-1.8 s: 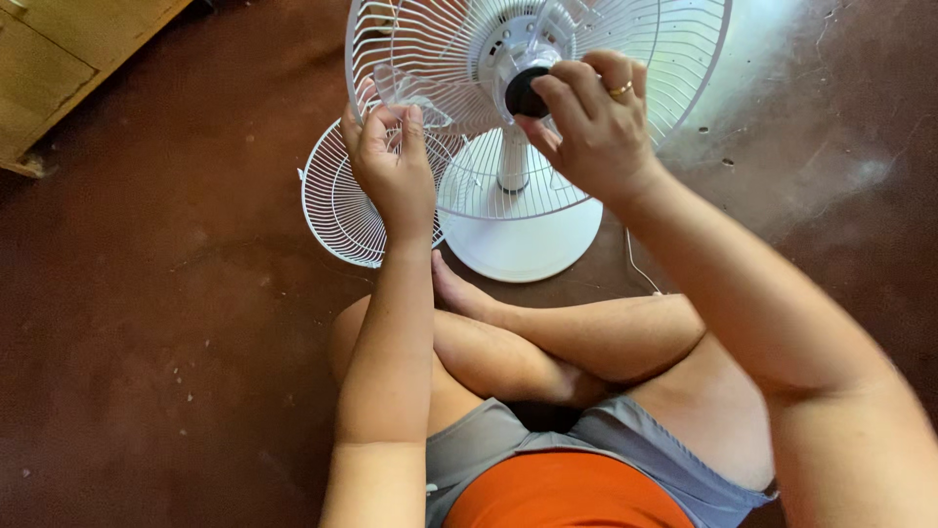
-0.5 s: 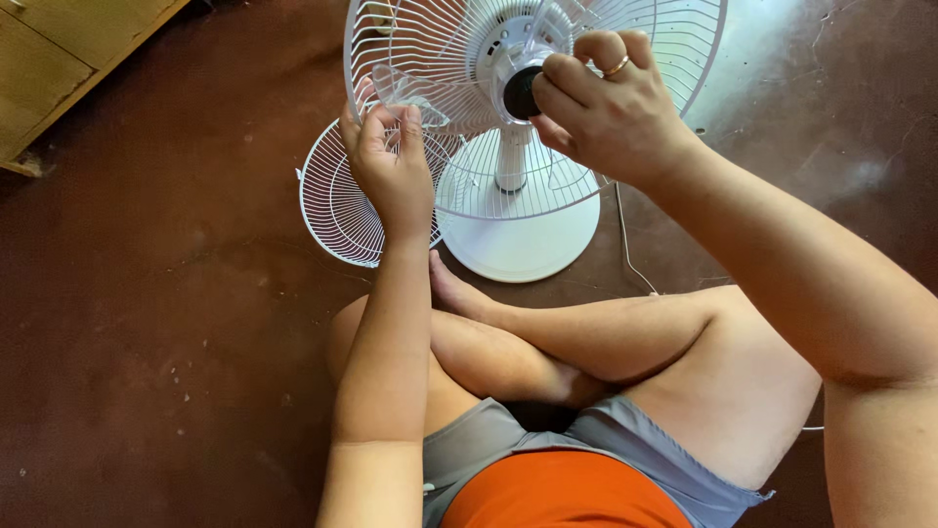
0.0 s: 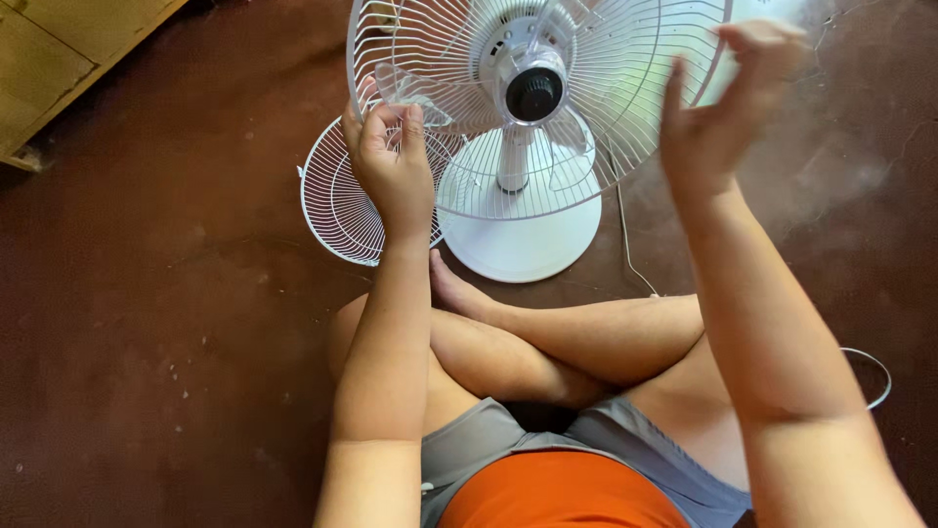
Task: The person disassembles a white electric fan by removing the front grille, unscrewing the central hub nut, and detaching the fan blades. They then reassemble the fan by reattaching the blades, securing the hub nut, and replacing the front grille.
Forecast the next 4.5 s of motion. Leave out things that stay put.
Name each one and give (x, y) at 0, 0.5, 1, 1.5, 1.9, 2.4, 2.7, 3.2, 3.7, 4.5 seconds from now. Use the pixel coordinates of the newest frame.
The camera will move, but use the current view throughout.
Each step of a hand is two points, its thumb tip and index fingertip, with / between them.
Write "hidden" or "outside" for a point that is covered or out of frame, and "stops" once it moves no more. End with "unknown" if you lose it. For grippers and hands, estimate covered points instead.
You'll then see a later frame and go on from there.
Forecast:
white front fan grille: (366, 191) (366, 191) (366, 191) (383, 182) (382, 179) (355, 184) (302, 201) (115, 141) (133, 108) (575, 101)
left hand: (419, 108)/(415, 118) (420, 110)/(414, 117) (364, 208)/(357, 208) (381, 273)/(386, 259) (374, 259)/(373, 261) (304, 218)/(307, 217) (208, 206)/(218, 224) outside/(19, 331) (11, 267)/(51, 265) (267, 140)/(293, 153)
right hand: (679, 65)/(715, 33) (706, 49)/(695, 44) (708, 47)/(697, 41) (707, 45)/(697, 42) (707, 47)/(697, 42) (706, 46)/(696, 43) (706, 46)/(696, 43) (703, 45)/(695, 42) (703, 48)/(695, 45) (891, 62)/(856, 27)

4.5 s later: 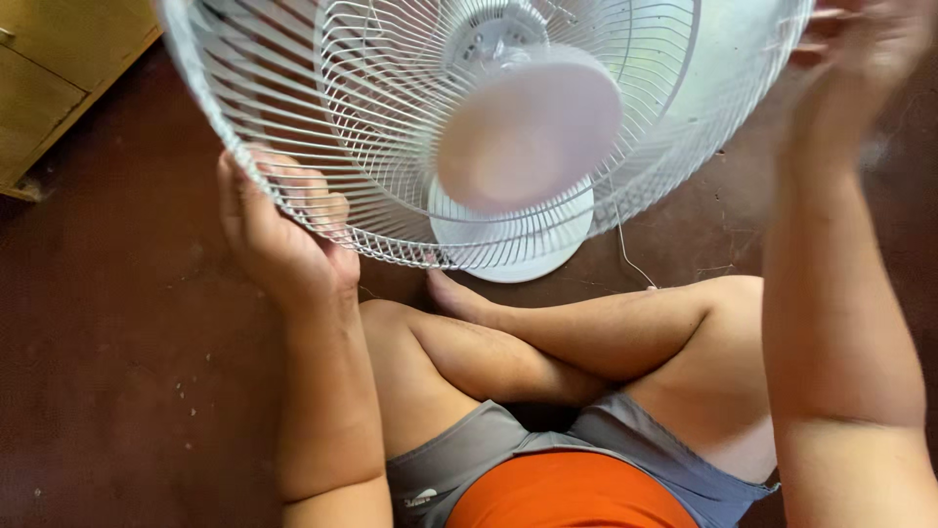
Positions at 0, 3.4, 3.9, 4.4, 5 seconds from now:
left hand: (240, 157)/(267, 168) (388, 121)/(309, 68) (404, 123)/(310, 62) (410, 140)/(305, 92) (416, 141)/(310, 93)

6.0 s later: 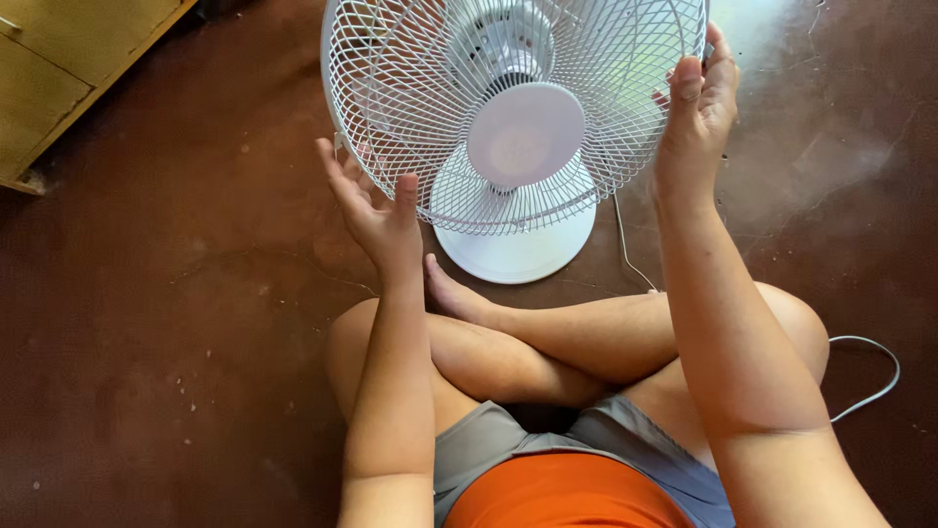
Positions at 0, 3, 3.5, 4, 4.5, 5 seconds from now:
left hand: (412, 178)/(326, 145) (488, 223)/(524, 220) (477, 229)/(496, 223) (322, 231)/(333, 201) (316, 240)/(339, 215) (307, 197)/(317, 167)

